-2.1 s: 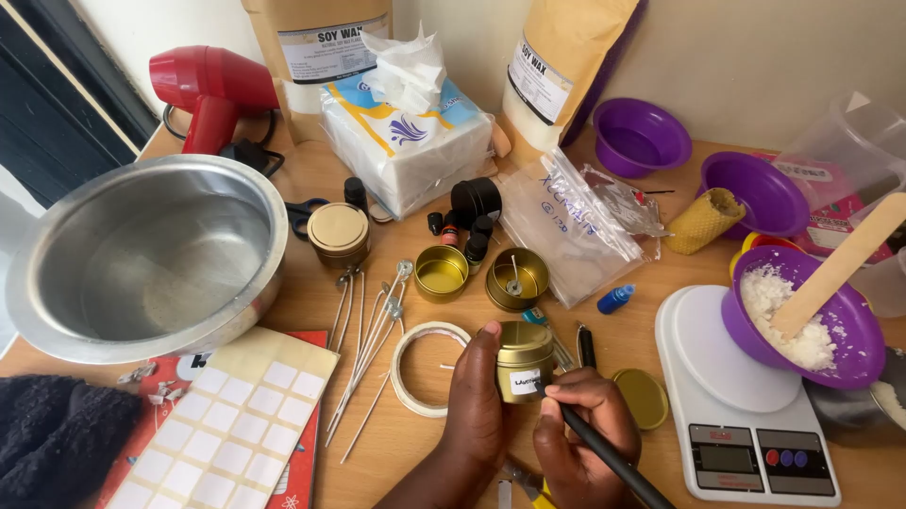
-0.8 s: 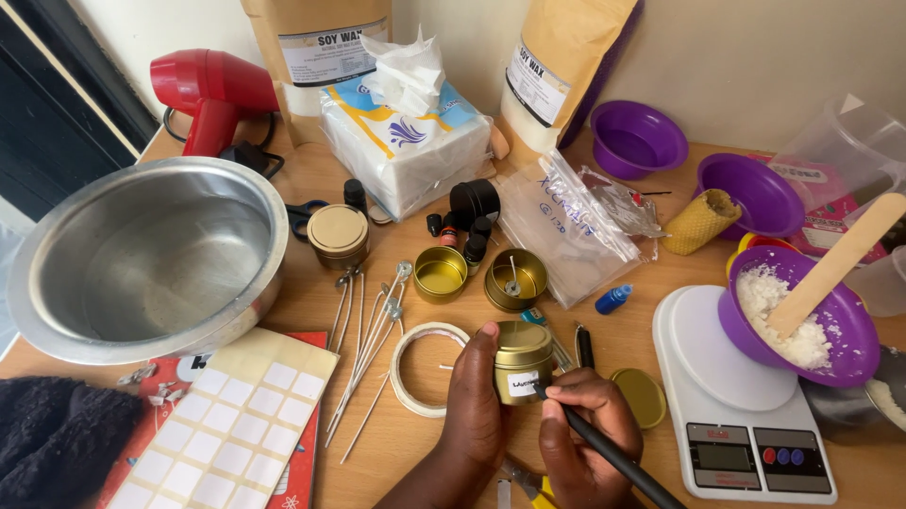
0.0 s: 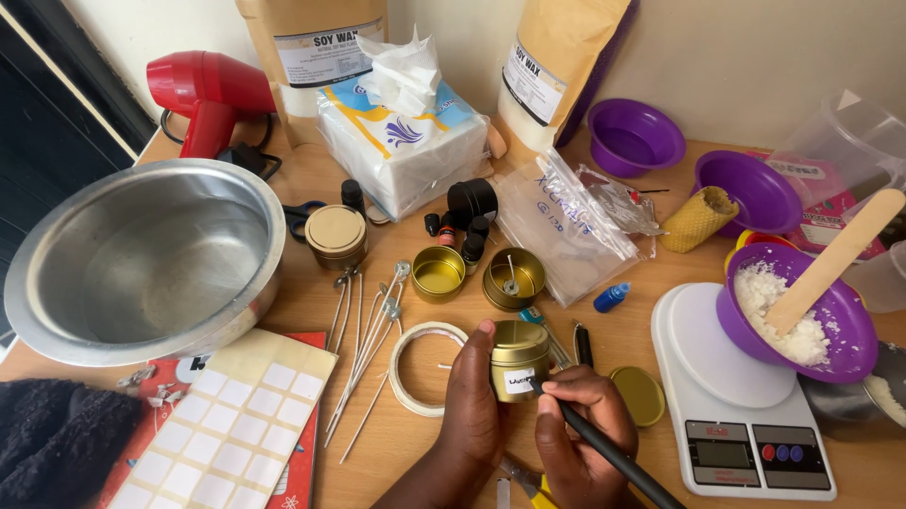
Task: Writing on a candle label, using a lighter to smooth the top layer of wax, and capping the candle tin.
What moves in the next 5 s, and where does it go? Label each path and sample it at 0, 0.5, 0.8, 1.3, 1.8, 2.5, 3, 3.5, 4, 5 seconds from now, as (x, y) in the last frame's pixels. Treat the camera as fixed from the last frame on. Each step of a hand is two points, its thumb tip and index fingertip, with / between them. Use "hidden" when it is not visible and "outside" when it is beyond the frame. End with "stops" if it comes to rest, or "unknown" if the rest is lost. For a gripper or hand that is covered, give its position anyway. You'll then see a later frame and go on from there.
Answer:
gold candle tin with white label: (520, 370) (520, 371) (520, 371) (521, 372) (521, 372) (520, 373) (519, 371) (516, 370) (506, 366) (502, 354)
gold tin lid: (517, 335) (518, 336) (517, 336) (519, 337) (519, 338) (518, 339) (517, 337) (515, 334) (503, 331) (500, 321)
black marker pen: (607, 447) (611, 448) (610, 448) (610, 449) (615, 447) (614, 450) (616, 449) (631, 419) (523, 397) (519, 394)
left hand: (487, 323)/(521, 342) (488, 323)/(529, 338) (487, 323)/(531, 342) (490, 325)/(527, 343) (489, 325)/(530, 343) (486, 324)/(529, 341) (488, 323)/(517, 341) (485, 322)/(528, 340) (472, 319)/(514, 326) (470, 309)/(506, 315)
right hand: (547, 399)/(547, 391) (552, 401)/(552, 395) (549, 400)/(550, 392) (553, 404)/(554, 396) (556, 402)/(556, 394) (554, 401)/(553, 397) (555, 398)/(554, 392) (576, 359)/(581, 342) (551, 388)/(536, 368) (545, 384)/(540, 357)

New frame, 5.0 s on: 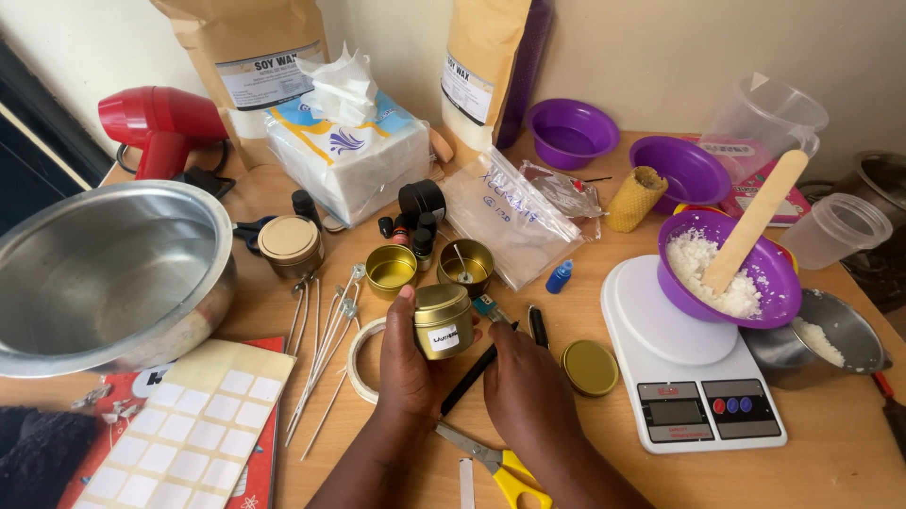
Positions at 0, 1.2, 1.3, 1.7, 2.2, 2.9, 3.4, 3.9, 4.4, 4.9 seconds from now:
gold candle tin with white label: (444, 329) (442, 329) (442, 328) (440, 327) (418, 322) (451, 332) (453, 324) (457, 324) (477, 341) (486, 354)
gold tin lid: (440, 298) (437, 298) (437, 297) (435, 297) (408, 294) (444, 302) (445, 294) (464, 306) (488, 332) (508, 352)
black marker pen: (473, 373) (471, 375) (472, 376) (470, 363) (492, 357) (536, 428) (569, 398) (541, 317) (546, 305) hidden
left hand: (408, 288)/(447, 293) (405, 287)/(447, 293) (405, 287)/(447, 290) (402, 287)/(447, 289) (372, 286)/(422, 282) (414, 290)/(464, 303) (421, 288)/(448, 280) (500, 343)/(450, 280) (506, 363)/(480, 296) (516, 382)/(513, 324)
right hand: (497, 361)/(490, 335) (495, 359)/(489, 341) (496, 358)/(491, 345) (496, 357)/(488, 344) (510, 328)/(519, 319) (477, 383)/(482, 370) (521, 344)/(544, 331) (523, 366)/(559, 391) (550, 332)/(558, 339) (488, 367)/(523, 332)

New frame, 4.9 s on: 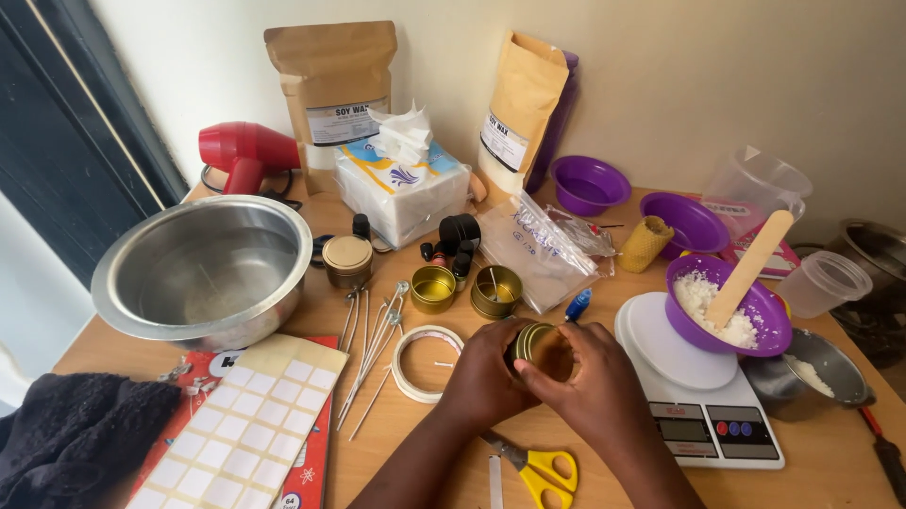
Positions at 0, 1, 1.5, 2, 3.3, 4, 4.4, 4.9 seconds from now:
gold candle tin with white label: (525, 352) (530, 363) (535, 378) (512, 377) (502, 346) (497, 355) stops
gold tin lid: (544, 352) (550, 360) (598, 342) (591, 418) (563, 392) stops
teal lighter: (527, 325) (527, 325) (527, 325) (527, 325) (542, 334) (515, 337) stops
left hand: (550, 376)/(548, 329) (549, 398)/(548, 336) (521, 408)/(534, 373) (515, 427)/(516, 353) (466, 319)/(511, 312) stops
right hand: (523, 368)/(552, 341) (545, 381)/(556, 318) (592, 362)/(600, 323) (578, 455)/(579, 389) (512, 348)/(565, 360) (496, 346)/(541, 373) (501, 347)/(526, 373) (508, 347)/(527, 368)

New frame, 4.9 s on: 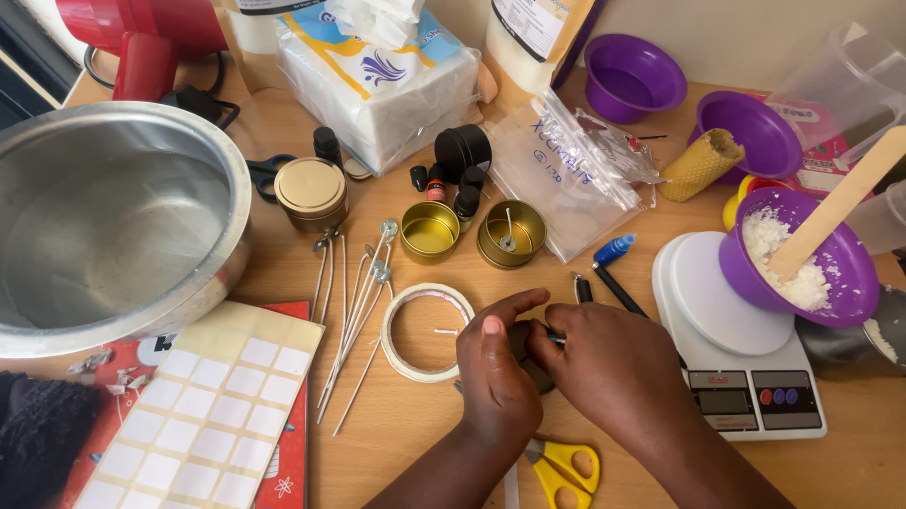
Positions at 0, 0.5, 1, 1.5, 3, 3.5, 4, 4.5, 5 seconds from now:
teal lighter: (556, 338) (577, 331) (548, 334) (549, 338) (553, 339) (562, 334) (546, 344) (542, 337) (574, 357)
left hand: (487, 322)/(543, 299) (482, 319)/(539, 300) (486, 318)/(543, 298) (486, 317)/(541, 299) (490, 317)/(543, 301) (487, 317)/(541, 300) (480, 316)/(534, 297) (489, 318)/(543, 302) (509, 359)/(549, 305)
right hand: (537, 330)/(558, 353) (583, 321)/(577, 353) (549, 318)/(564, 339) (515, 339)/(569, 350) (524, 334)/(563, 343) (528, 324)/(582, 361) (536, 314)/(594, 365) (534, 308)/(571, 356) (600, 321)/(530, 327)

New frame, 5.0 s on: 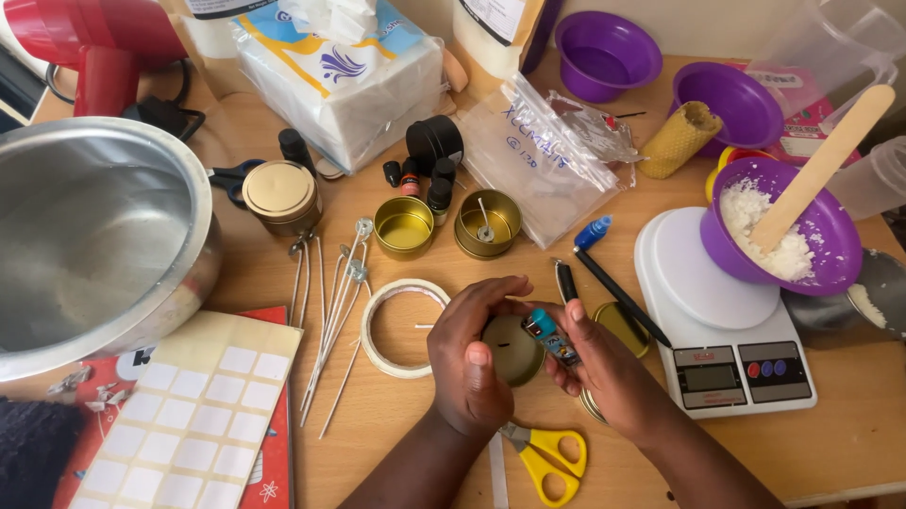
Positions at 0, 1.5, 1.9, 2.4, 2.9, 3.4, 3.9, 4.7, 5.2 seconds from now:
gold candle tin with white label: (510, 349) (526, 327) stops
teal lighter: (552, 339) (549, 326) (570, 325) (567, 325) (541, 327) (575, 318) (565, 323) (543, 315) (592, 345)
left hand: (474, 346)/(522, 289) (496, 290)/(516, 298) (491, 294)/(516, 297) stops
right hand: (579, 302)/(513, 313) (543, 298)/(594, 340) (534, 309)/(577, 344) (533, 312)/(574, 345) (533, 303)/(578, 346) (533, 298)/(586, 337) (531, 310)/(570, 345) (540, 291)/(584, 338) (638, 314)/(583, 337)

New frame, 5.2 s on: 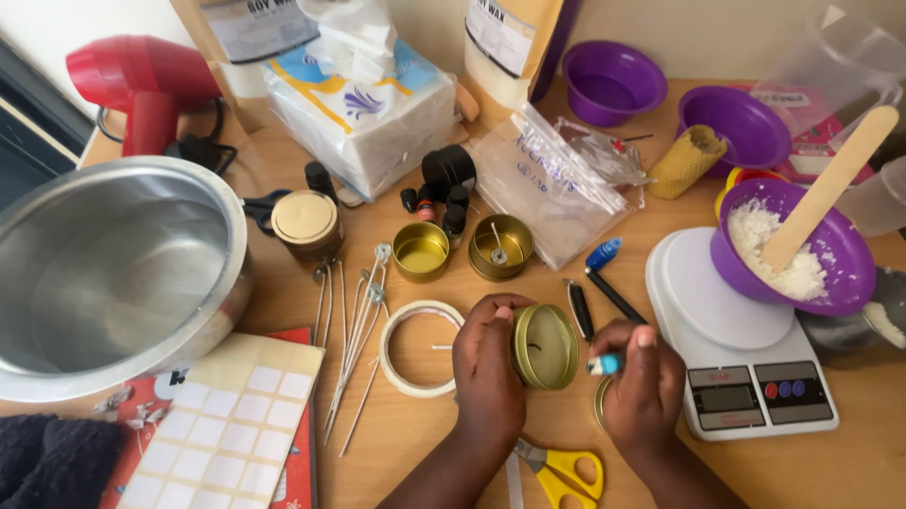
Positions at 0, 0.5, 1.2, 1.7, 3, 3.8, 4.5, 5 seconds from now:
teal lighter: (606, 365) (599, 415) (598, 406) (596, 403) (607, 351) (582, 330) stops
right hand: (650, 335)/(597, 357) (636, 375)/(589, 392) (633, 365)/(589, 387) (630, 360)/(587, 384) (624, 323)/(613, 357) (558, 310)/(574, 352) (558, 302)/(568, 349) (563, 308)/(571, 347)

